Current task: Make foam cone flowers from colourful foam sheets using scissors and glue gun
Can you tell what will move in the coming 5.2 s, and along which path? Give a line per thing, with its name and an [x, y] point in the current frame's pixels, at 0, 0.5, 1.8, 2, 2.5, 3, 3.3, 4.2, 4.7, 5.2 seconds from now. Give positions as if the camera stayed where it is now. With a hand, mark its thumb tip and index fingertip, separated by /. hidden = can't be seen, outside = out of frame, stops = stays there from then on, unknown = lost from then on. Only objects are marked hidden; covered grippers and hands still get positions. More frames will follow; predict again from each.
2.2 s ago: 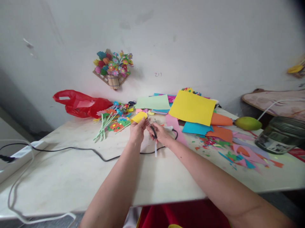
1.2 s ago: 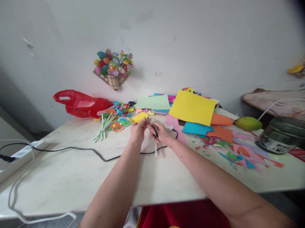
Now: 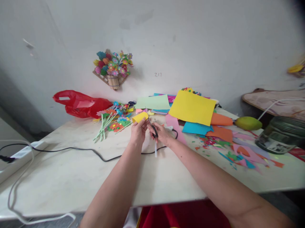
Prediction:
right hand: [147, 126]/[149, 129] [147, 127]/[149, 129] [148, 128]/[152, 131] stops

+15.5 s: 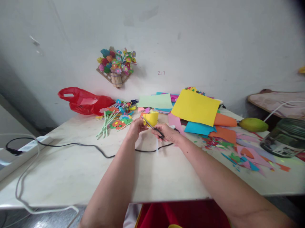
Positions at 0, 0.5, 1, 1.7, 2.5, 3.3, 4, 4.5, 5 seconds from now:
black-handled scissors: [155, 129] [155, 129] [154, 129] [156, 127] [157, 119] [178, 122] [181, 121] stops
yellow foam strip: [152, 118] [152, 119] [151, 119] [155, 118] [153, 135] stops
small yellow foam cutout: hidden hidden hidden [143, 122] [137, 118] [132, 115] [152, 121] stops
left hand: [144, 121]/[144, 122] [143, 122]/[144, 123] [143, 122]/[143, 123] [141, 121]/[141, 122] [136, 118]/[136, 118] [132, 116]/[131, 116] [152, 123]/[150, 123] [153, 123]/[152, 125] [155, 124]/[154, 125]
right hand: [152, 134]/[153, 133] [151, 134]/[153, 133] [150, 134]/[153, 134] [151, 130]/[153, 131] [155, 122]/[157, 122] [181, 121]/[180, 119] [154, 123]/[153, 125] stops

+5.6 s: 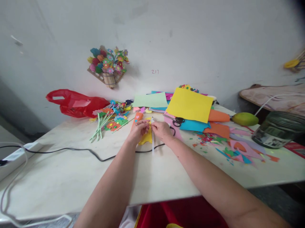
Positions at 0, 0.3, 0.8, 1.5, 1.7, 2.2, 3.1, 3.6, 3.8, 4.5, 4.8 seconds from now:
left hand: [149, 124]/[149, 122] [148, 123]/[149, 122] [147, 123]/[150, 122] [148, 124]/[149, 123] [148, 125]/[148, 123] [151, 126]/[151, 121] [152, 121]/[148, 126] stops
right hand: [152, 126]/[151, 128] [152, 126]/[151, 128] [152, 126]/[151, 128] [153, 126]/[152, 128] [153, 127]/[149, 124] [152, 124]/[154, 129] [151, 122]/[153, 127] [152, 120]/[154, 127] [155, 118]/[154, 123] [152, 126]/[150, 123] [151, 124]/[153, 127]

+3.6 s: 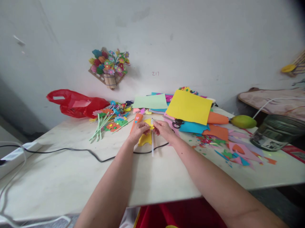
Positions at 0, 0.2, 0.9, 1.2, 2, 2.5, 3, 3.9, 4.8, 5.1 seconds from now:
right hand: [152, 121]/[154, 128] [155, 119]/[153, 124] [152, 127]/[150, 124] [151, 126]/[153, 128] [152, 126]/[153, 126] [153, 126]/[152, 126] [151, 127]/[149, 124] [151, 125]/[151, 123] [154, 123]/[156, 127] [155, 120]/[155, 126]

